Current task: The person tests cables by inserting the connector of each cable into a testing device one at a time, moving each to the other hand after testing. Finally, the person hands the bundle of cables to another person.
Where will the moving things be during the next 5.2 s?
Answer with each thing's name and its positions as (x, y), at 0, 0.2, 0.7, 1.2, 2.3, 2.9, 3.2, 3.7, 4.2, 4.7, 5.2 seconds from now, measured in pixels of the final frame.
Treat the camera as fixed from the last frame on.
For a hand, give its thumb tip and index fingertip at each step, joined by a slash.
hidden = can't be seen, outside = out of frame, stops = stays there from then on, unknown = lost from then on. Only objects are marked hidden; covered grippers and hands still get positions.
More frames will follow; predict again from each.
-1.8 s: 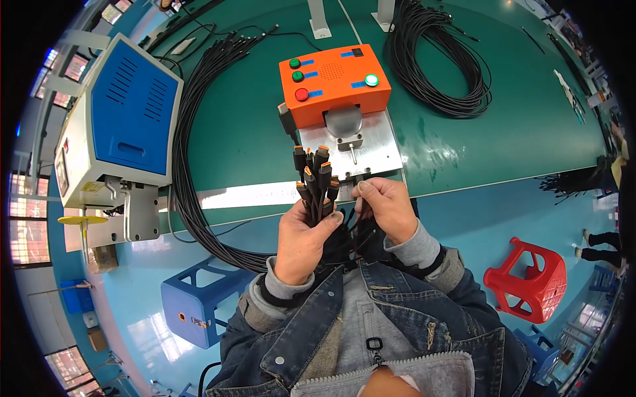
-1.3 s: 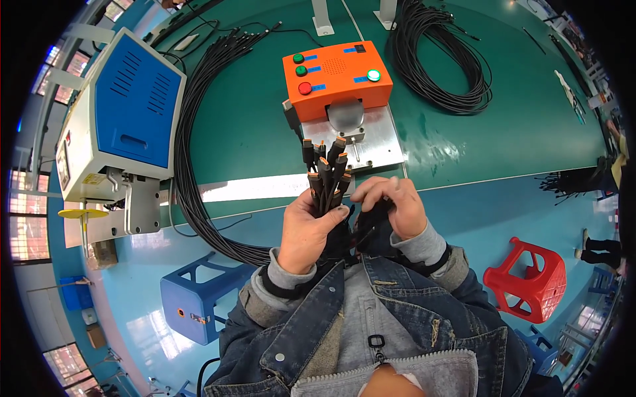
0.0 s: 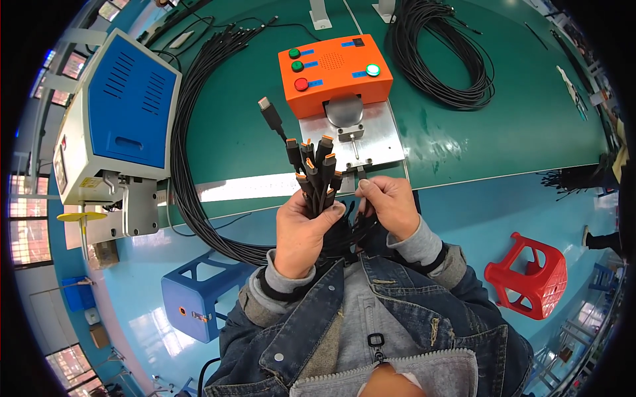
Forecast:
right hand: (363, 184)/(357, 197) (362, 183)/(357, 196) (361, 177)/(354, 191) (361, 178)/(354, 193) (363, 179)/(356, 197) (360, 174)/(355, 192) (360, 173)/(354, 191) (359, 177)/(354, 189) (352, 199)/(345, 192) (360, 183)/(355, 192) (361, 177)/(356, 187)

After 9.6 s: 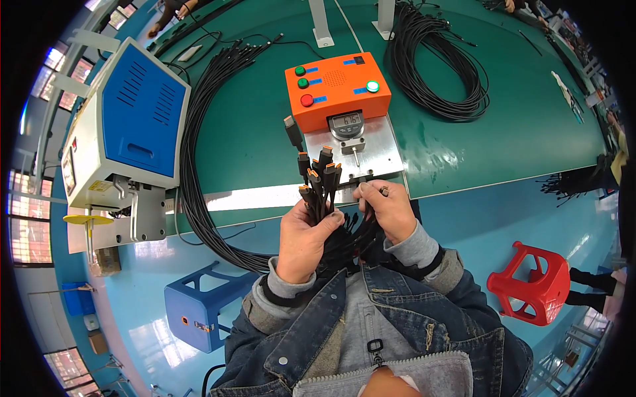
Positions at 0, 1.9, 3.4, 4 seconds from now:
right hand: (363, 186)/(356, 199) (364, 195)/(359, 205) (361, 194)/(361, 208) (377, 190)/(360, 201)

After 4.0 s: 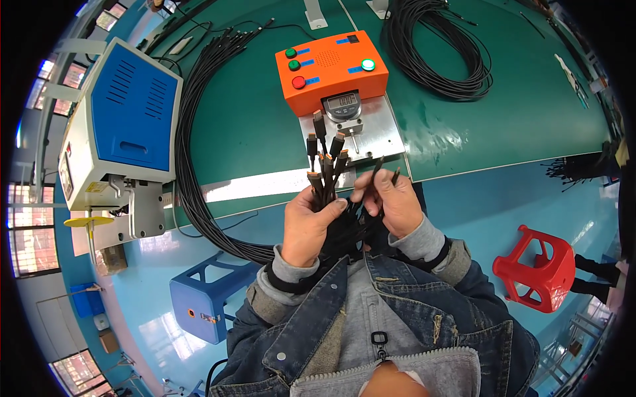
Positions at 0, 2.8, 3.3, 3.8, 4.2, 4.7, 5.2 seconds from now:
bundle of black cables: (325, 189) (325, 191) (322, 190) (320, 190) (326, 191) (347, 212) (321, 201)
left hand: (343, 204)/(338, 196) (341, 207)/(335, 196) (339, 206)/(332, 197) (337, 205)/(331, 197) (339, 206)/(335, 200) (353, 230)/(349, 224) (336, 214)/(336, 209)
right hand: (377, 173)/(359, 186) (363, 175)/(361, 192) (361, 170)/(359, 188) unknown

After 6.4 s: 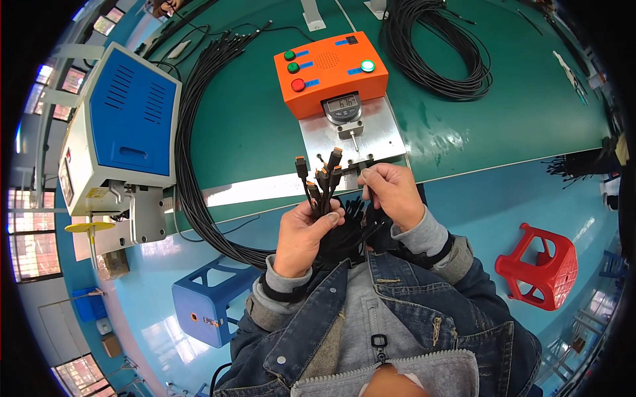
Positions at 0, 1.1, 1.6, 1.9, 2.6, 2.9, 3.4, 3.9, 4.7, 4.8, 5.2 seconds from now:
bundle of black cables: (321, 200) (338, 208) (314, 198) (318, 196) (315, 204) (319, 209) stops
left hand: (334, 216)/(336, 206) (350, 216)/(349, 208) (323, 202)/(328, 198) (320, 203)/(330, 196) (326, 210)/(327, 201) (332, 217)/(331, 208) (336, 217)/(333, 210) unknown
right hand: (365, 173)/(359, 184) (370, 185)/(364, 179) (379, 173)/(367, 176) (367, 176)/(362, 185) (363, 173)/(360, 180) stops

